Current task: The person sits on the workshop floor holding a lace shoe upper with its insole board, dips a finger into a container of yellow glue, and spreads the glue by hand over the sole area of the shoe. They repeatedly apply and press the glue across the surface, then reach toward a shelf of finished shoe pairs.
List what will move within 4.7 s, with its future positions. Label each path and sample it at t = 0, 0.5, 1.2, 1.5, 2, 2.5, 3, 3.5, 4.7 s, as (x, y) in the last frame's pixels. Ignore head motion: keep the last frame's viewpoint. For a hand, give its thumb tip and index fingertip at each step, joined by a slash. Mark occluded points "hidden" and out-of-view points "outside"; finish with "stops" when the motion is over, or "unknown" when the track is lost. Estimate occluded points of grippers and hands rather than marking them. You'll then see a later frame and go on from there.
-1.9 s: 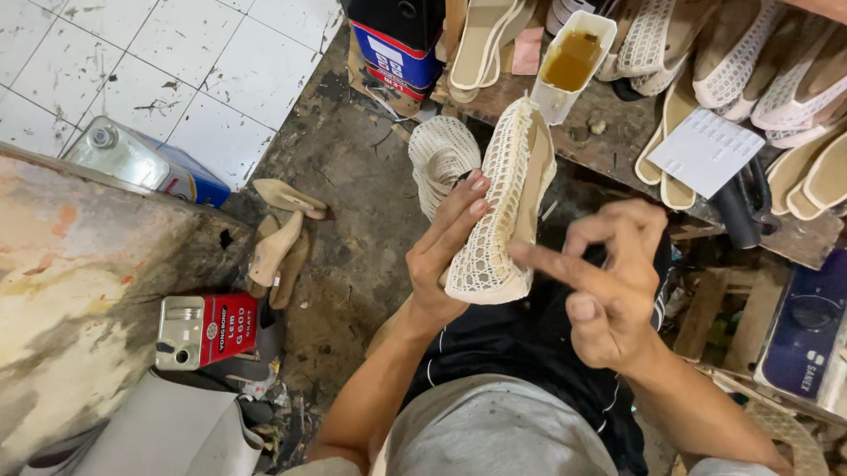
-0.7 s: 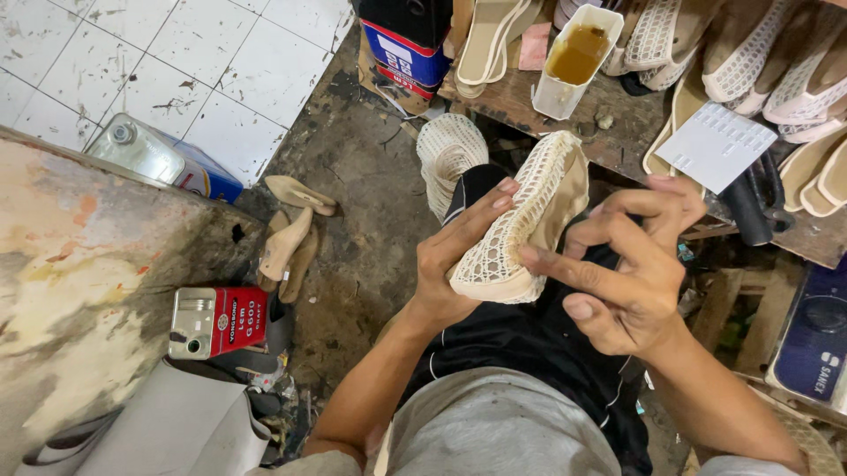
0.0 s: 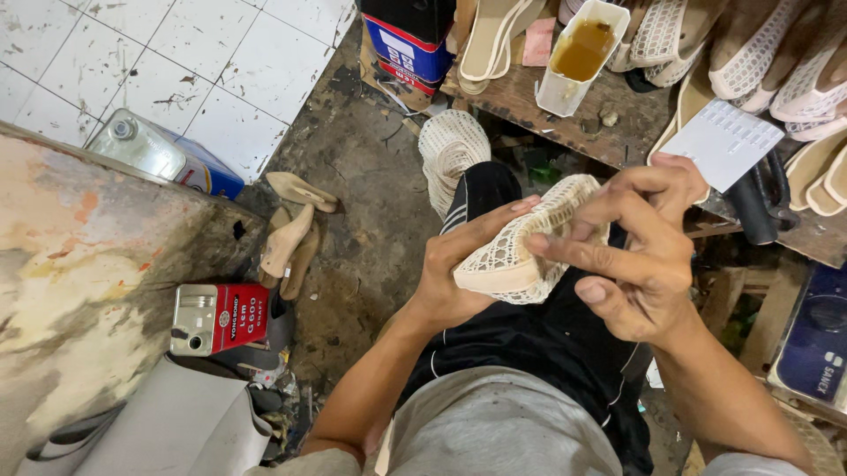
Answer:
cream lace shoe on a last: (527, 246) (516, 254) (507, 232) (446, 231) (422, 200) (441, 220) (443, 224) (440, 223) (440, 238)
left hand: (532, 276)/(527, 202) (537, 306)/(534, 208) (444, 215)/(461, 180) (391, 190)/(455, 175) (340, 175)/(411, 118) (375, 195)/(428, 128) (386, 197)/(424, 136) (376, 197)/(419, 130) (375, 189)/(429, 144)
right hand: (569, 291)/(534, 239) (564, 291)/(535, 241) (648, 67)/(626, 56) (525, 66)/(553, 59) (481, 96)/(493, 31) (420, 223)/(463, 101) (419, 207)/(456, 105) (425, 210)/(454, 119) (447, 210)/(455, 130)

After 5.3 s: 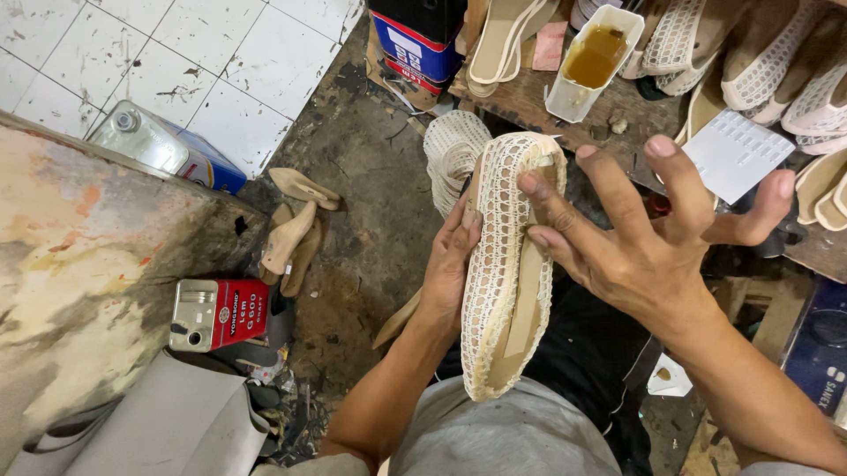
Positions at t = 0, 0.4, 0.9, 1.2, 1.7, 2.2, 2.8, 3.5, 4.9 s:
cream lace shoe on a last: (511, 264) (506, 260) (475, 252) (466, 249) (502, 256) (499, 267) (502, 270) (507, 274) (490, 260)
left hand: (464, 223)/(488, 181) (462, 214)/(487, 177) (435, 211)/(469, 201) (424, 206)/(449, 167) (470, 212)/(482, 166) (464, 222)/(480, 176) (470, 231)/(481, 178) (466, 227)/(488, 183) (455, 212)/(504, 201)
right hand: (533, 234)/(537, 178) (516, 222)/(524, 183) (562, 69)/(584, 56) (586, 68)/(594, 92) (551, 225)/(530, 163) (542, 242)/(539, 181) (549, 232)/(551, 165) (543, 246)/(552, 187) (529, 266)/(530, 238)

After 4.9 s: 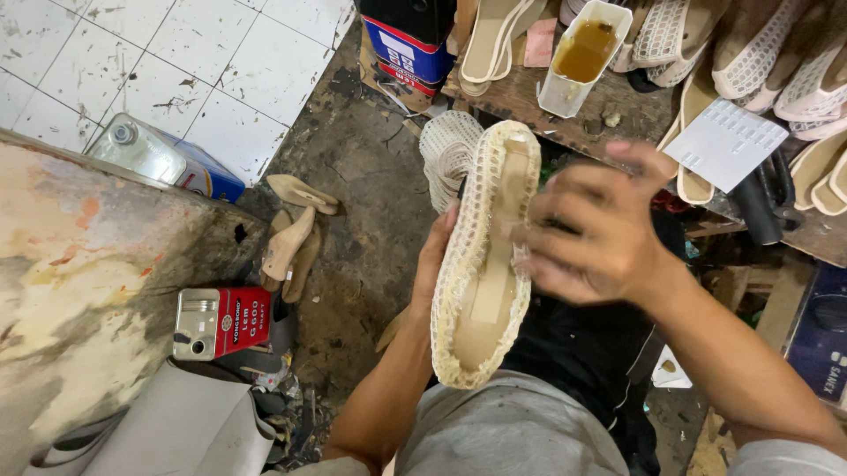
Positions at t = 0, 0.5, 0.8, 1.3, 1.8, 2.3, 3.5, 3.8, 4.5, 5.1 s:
cream lace shoe on a last: (486, 255) (453, 243) (468, 234) (496, 240) (494, 230) (481, 222) (466, 217) (460, 212) (490, 233) (495, 222)
left hand: (449, 208)/(498, 195) (409, 214)/(461, 186) (422, 215)/(450, 166) (451, 214)/(478, 171) (447, 211)/(464, 167) (434, 210)/(442, 163) (424, 192)/(471, 170) (422, 186)/(475, 172) (444, 206)/(487, 177) (445, 205)/(474, 159)
right hand: (524, 259)/(525, 231) (556, 67)/(581, 62) (581, 151)/(536, 140) (541, 271)/(503, 217) (505, 285)/(489, 246) (483, 284)/(472, 245) (557, 164)/(482, 148) (521, 302)/(468, 260) (551, 176)/(507, 154) (525, 287)/(502, 236)

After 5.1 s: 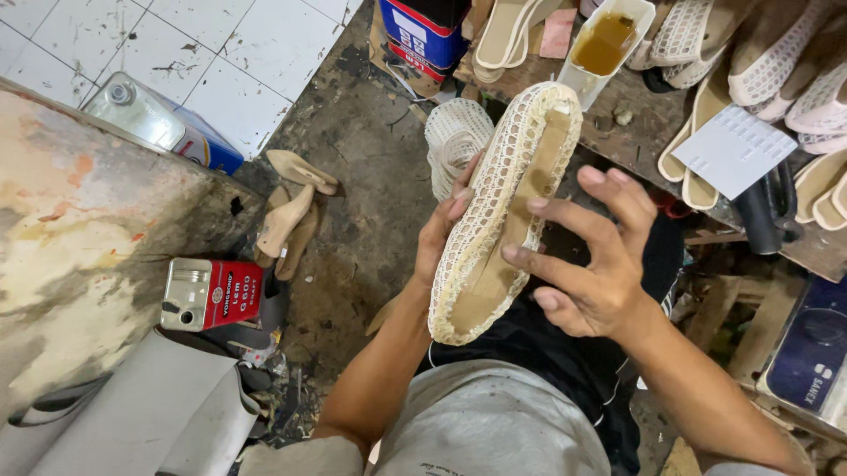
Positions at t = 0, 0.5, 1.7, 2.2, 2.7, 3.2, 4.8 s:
cream lace shoe on a last: (504, 214) (471, 225) (530, 249) (533, 288) (525, 297) (542, 294) hidden
left hand: (457, 194)/(488, 151) (435, 196)/(478, 168) (483, 227)/(494, 169) (483, 273)/(493, 203) (476, 286)/(485, 220) (518, 236)/(599, 245) (516, 205)/(541, 175)
right hand: (535, 278)/(514, 227) (578, 60)/(597, 63) (564, 340)/(539, 272) (541, 405)/(525, 348) (527, 442)/(510, 384) (686, 302)/(800, 170) unknown

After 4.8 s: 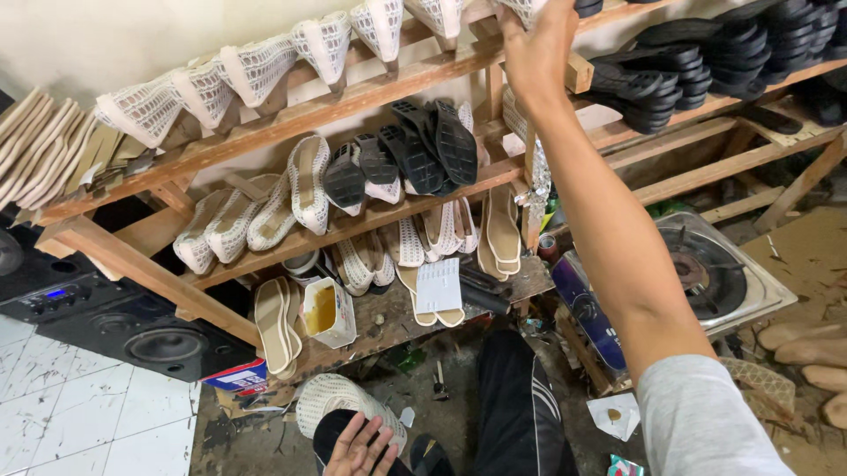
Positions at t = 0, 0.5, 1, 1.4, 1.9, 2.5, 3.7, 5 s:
cream lace shoe on a last: (516, 119) (516, 119) (516, 119) (516, 119) (516, 119) (516, 119) (516, 119) (434, 444)
left hand: (361, 449)/(362, 410) (353, 449)/(352, 416) (355, 456)/(353, 421) (394, 433)/(395, 415) (394, 458)/(369, 426) (413, 431)/(384, 399) (373, 438)/(348, 420) outside/(399, 412)

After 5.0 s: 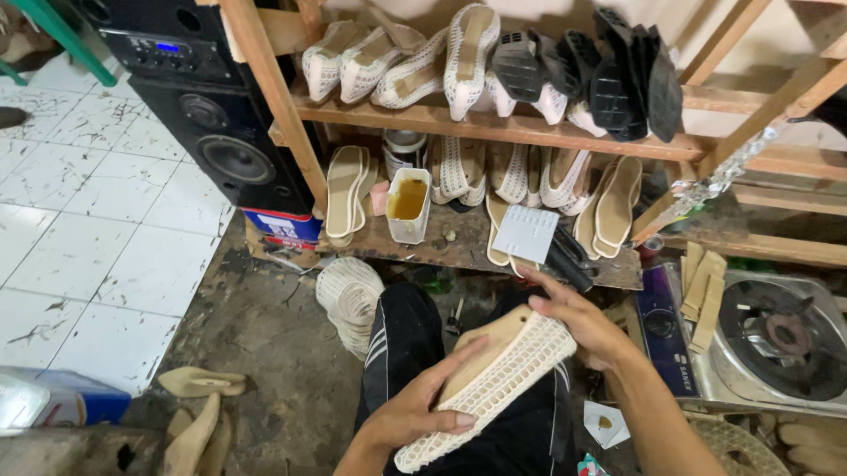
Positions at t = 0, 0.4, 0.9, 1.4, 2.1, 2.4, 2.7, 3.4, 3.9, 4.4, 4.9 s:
cream lace shoe on a last: (490, 381) (373, 380) (344, 382) (370, 348) (397, 339) (398, 344) stops
left hand: (464, 421)/(483, 338) (318, 406)/(348, 337) (289, 395)/(319, 343) (311, 361)/(333, 309) (345, 364)/(352, 307) (341, 373)/(354, 310) stops
right hand: (534, 301)/(520, 270) (426, 232)/(432, 186) (393, 224)/(407, 212) (406, 209)/(418, 213) (413, 345)/(378, 283) (409, 340)/(387, 292) (416, 350)/(392, 302) (418, 375)/(393, 329) (411, 383)/(387, 343) (402, 384)/(383, 355) (396, 359)/(377, 333)

